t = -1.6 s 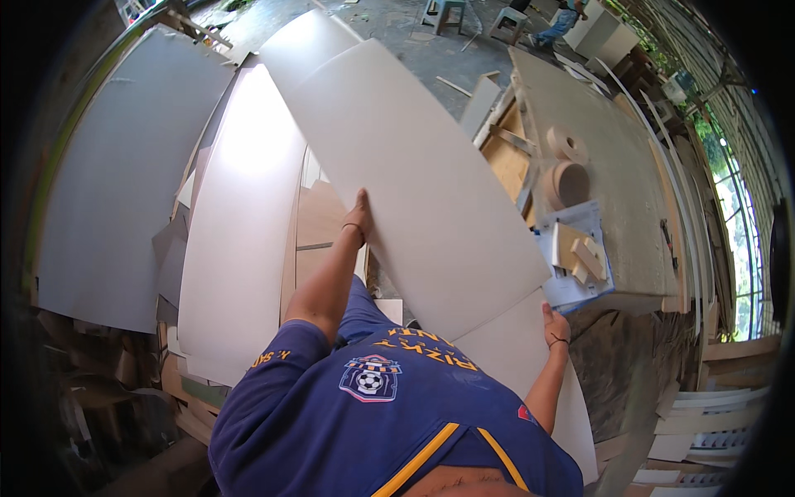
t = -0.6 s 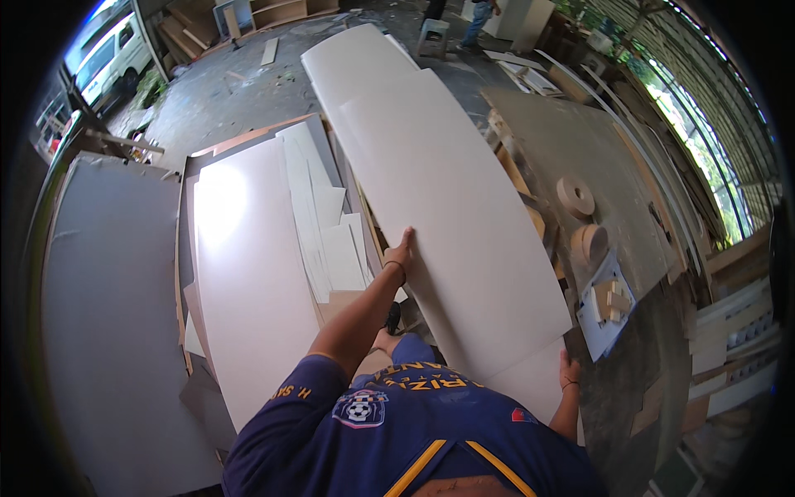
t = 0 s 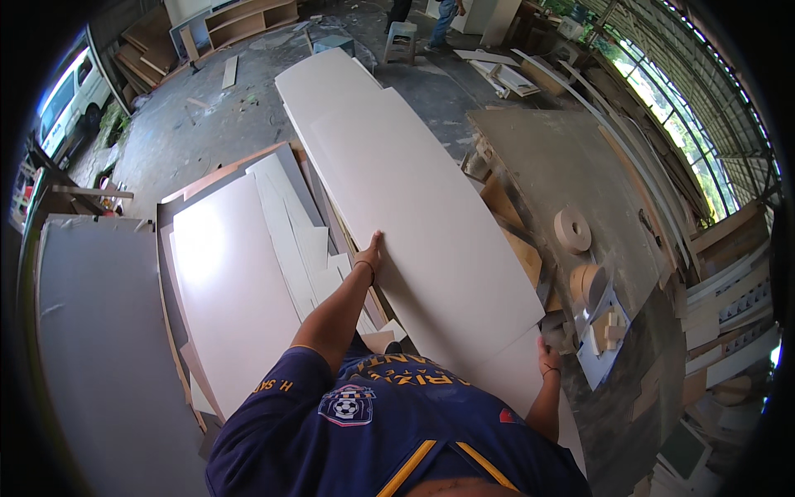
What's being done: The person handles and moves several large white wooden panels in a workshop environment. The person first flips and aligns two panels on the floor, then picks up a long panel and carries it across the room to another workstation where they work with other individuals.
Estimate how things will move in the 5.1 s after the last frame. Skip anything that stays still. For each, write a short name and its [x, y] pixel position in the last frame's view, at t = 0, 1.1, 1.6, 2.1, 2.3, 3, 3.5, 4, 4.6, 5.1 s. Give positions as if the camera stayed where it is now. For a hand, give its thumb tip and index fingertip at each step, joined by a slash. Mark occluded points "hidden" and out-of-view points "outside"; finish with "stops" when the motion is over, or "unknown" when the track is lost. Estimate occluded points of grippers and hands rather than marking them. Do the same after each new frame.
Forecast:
stack of long white panels: [450, 271] [357, 140] [328, 103] [318, 78] [314, 70] [325, 50] [306, 43] [304, 29] [316, 12] [320, 8]
left hand: [375, 231]/[373, 258] [309, 109]/[307, 134] [288, 86]/[287, 111] [287, 68]/[285, 89] [288, 57]/[288, 76] [301, 37]/[298, 54] [285, 36]/[284, 50] [284, 22]/[282, 34] [298, 7]/[295, 18] [310, 4]/[307, 13]
right hand: [539, 337]/[541, 350] [433, 185]/[446, 200] [394, 124]/[405, 145] [362, 84]/[375, 102] [355, 74]/[368, 91] [355, 59]/[363, 72] [331, 39]/[341, 49] [328, 28]/[336, 36] [337, 12]/[344, 19] [333, 6]/[338, 13]

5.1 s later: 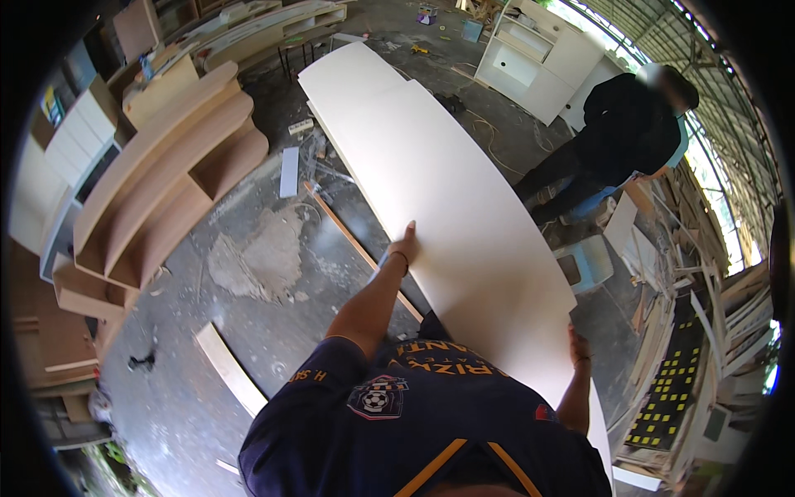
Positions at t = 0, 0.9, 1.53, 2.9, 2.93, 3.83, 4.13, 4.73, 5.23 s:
stack of long white panels: [484, 267] [472, 173] [459, 110] [424, 40] [423, 39] [413, 21] [409, 16] [403, 3] outside
left hand: [424, 226]/[412, 247] [419, 130]/[411, 148] [415, 86]/[405, 105] [401, 27]/[397, 41] [399, 27]/[395, 40] [392, 10]/[389, 21] [390, 7]/[388, 17] outside/[383, 6] outside
right hand: [572, 328]/[573, 335] [542, 227]/[545, 250] [518, 159]/[524, 182] [458, 55]/[464, 71] [456, 55]/[463, 70] [442, 27]/[445, 38] [439, 20]/[442, 30] [427, 3]/[432, 10] outside/[425, 6]

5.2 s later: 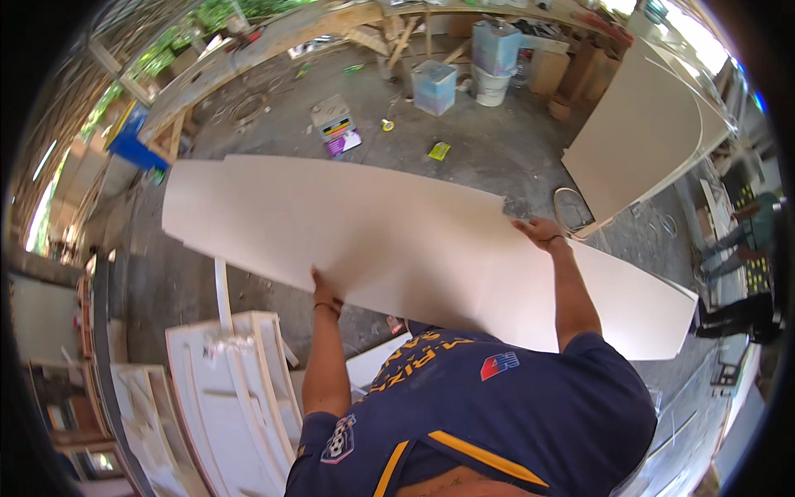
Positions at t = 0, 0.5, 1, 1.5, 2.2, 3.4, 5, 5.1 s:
stack of long white panels: [416, 248] [344, 205] [282, 176] [260, 143] [269, 116] [319, 119] [329, 112] [329, 112]
left hand: [311, 265]/[336, 264] [271, 236]/[294, 235] [228, 213]/[249, 211] [215, 190]/[232, 191] [227, 160]/[240, 160] [275, 153]/[285, 158] [287, 150]/[285, 159] [290, 147]/[287, 149]
right hand: [514, 221]/[532, 231] [451, 181]/[475, 195] [348, 145]/[378, 155] [312, 114]/[337, 121] [320, 95]/[339, 99] [361, 107]/[374, 112] [294, 162]/[299, 166] [284, 169]/[289, 173]

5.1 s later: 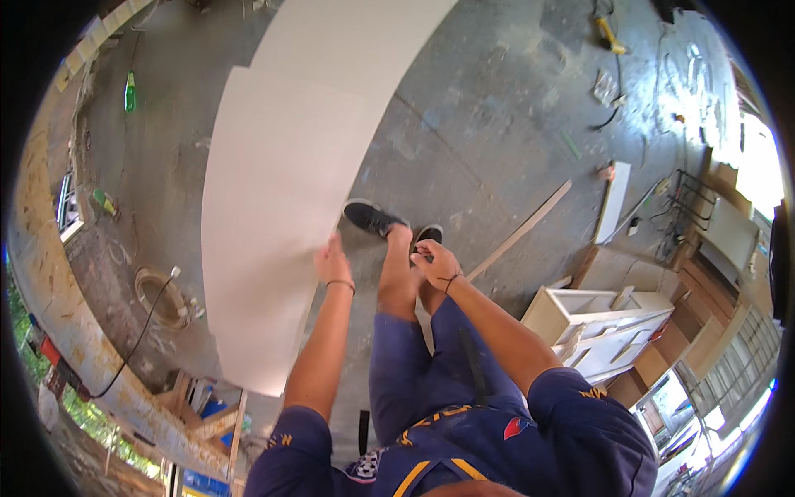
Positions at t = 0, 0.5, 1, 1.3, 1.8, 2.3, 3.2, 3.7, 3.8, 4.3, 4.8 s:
stack of long white panels: [298, 124] [303, 139] [303, 157] [305, 148] [307, 136] [323, 97] [294, 137] [290, 141] [291, 141] [289, 141] [293, 135]
thin wooden strip: hidden hidden [299, 254] [299, 254] [310, 252] [306, 248] [306, 248] [296, 243] [297, 241] [319, 243] [357, 245]
left hand: [339, 236]/[324, 240] [324, 193]/[300, 157] [304, 195]/[284, 155] [308, 198]/[286, 157] [312, 195]/[291, 156] [314, 183]/[295, 148] [297, 197]/[279, 154] [298, 200]/[282, 155] [300, 199]/[285, 154] [302, 202]/[286, 157] [306, 202]/[288, 159]
right hand: [414, 259]/[420, 248] [461, 319]/[463, 313] [386, 287]/[386, 279] [310, 264]/[313, 249] [332, 266]/[336, 253] [384, 277]/[395, 253] [353, 271]/[359, 260] [314, 263]/[319, 252] [317, 259]/[320, 253] [362, 247]/[366, 241] [419, 249]/[418, 241]

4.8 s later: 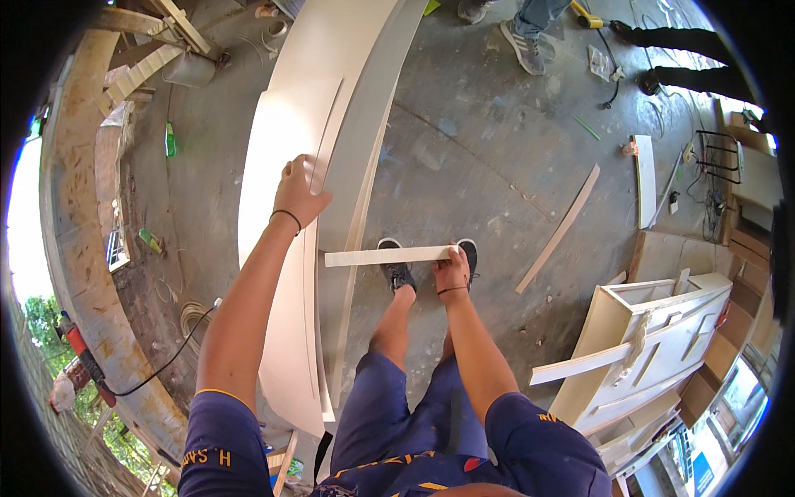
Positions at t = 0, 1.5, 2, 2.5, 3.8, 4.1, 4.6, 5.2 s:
stack of long white panels: [302, 130] [297, 137] [302, 134] [305, 131] [303, 130] [306, 137] [309, 138] [324, 160]
short pale plywood panel: [358, 130] [358, 130] [358, 130] [375, 138] [425, 167] [464, 197] [517, 240] [546, 315]
thin wooden strip: [390, 256] [332, 303] [361, 298] [347, 252] [481, 301] [542, 338] [606, 402] [585, 427]
left hand: [323, 195]/[304, 160] [320, 194]/[301, 158] [323, 196]/[304, 161] [325, 196]/[303, 159] [343, 195]/[323, 162] [354, 196]/[330, 161] [371, 188]/[346, 159] [377, 182]/[350, 159]
right hand: [451, 248]/[450, 242] [329, 250]/[342, 246] [347, 248]/[351, 250] [332, 249]/[346, 242] [471, 279]/[470, 275] [537, 319]/[534, 316] [619, 390]/[615, 384] [631, 400]/[631, 377]

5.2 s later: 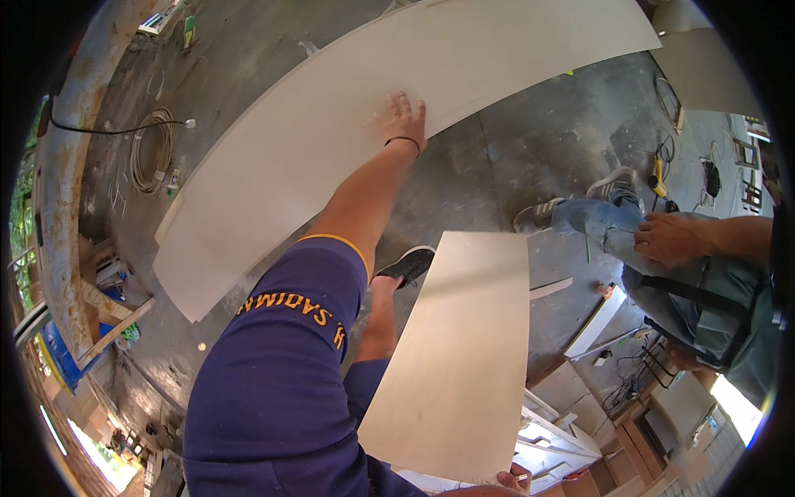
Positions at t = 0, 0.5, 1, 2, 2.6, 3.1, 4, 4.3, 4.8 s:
stack of long white panels: [391, 87] [369, 104] [354, 125] stops
short pale plywood panel: [462, 354] [438, 358] [420, 345] [445, 344] [468, 215] [141, 202] [282, 173] [289, 168] [296, 164]
thin wooden strip: [442, 475] [415, 482] [396, 476] [431, 471] outside [214, 396] [317, 283] [331, 284] [337, 282]
left hand: [422, 136]/[420, 100] [378, 180]/[375, 129] [325, 215]/[322, 177] [285, 296]/[281, 290] [154, 373]/[238, 394] [160, 286]/[172, 257] [233, 245]/[235, 244] [238, 235]/[225, 233] [236, 226]/[220, 223]
right hand: [498, 476]/[505, 457] [466, 470]/[462, 459] [454, 457]/[449, 448] [511, 440]/[507, 429] outside [223, 369]/[230, 354] [333, 225]/[335, 225] [335, 219]/[337, 220] [335, 213]/[340, 217]

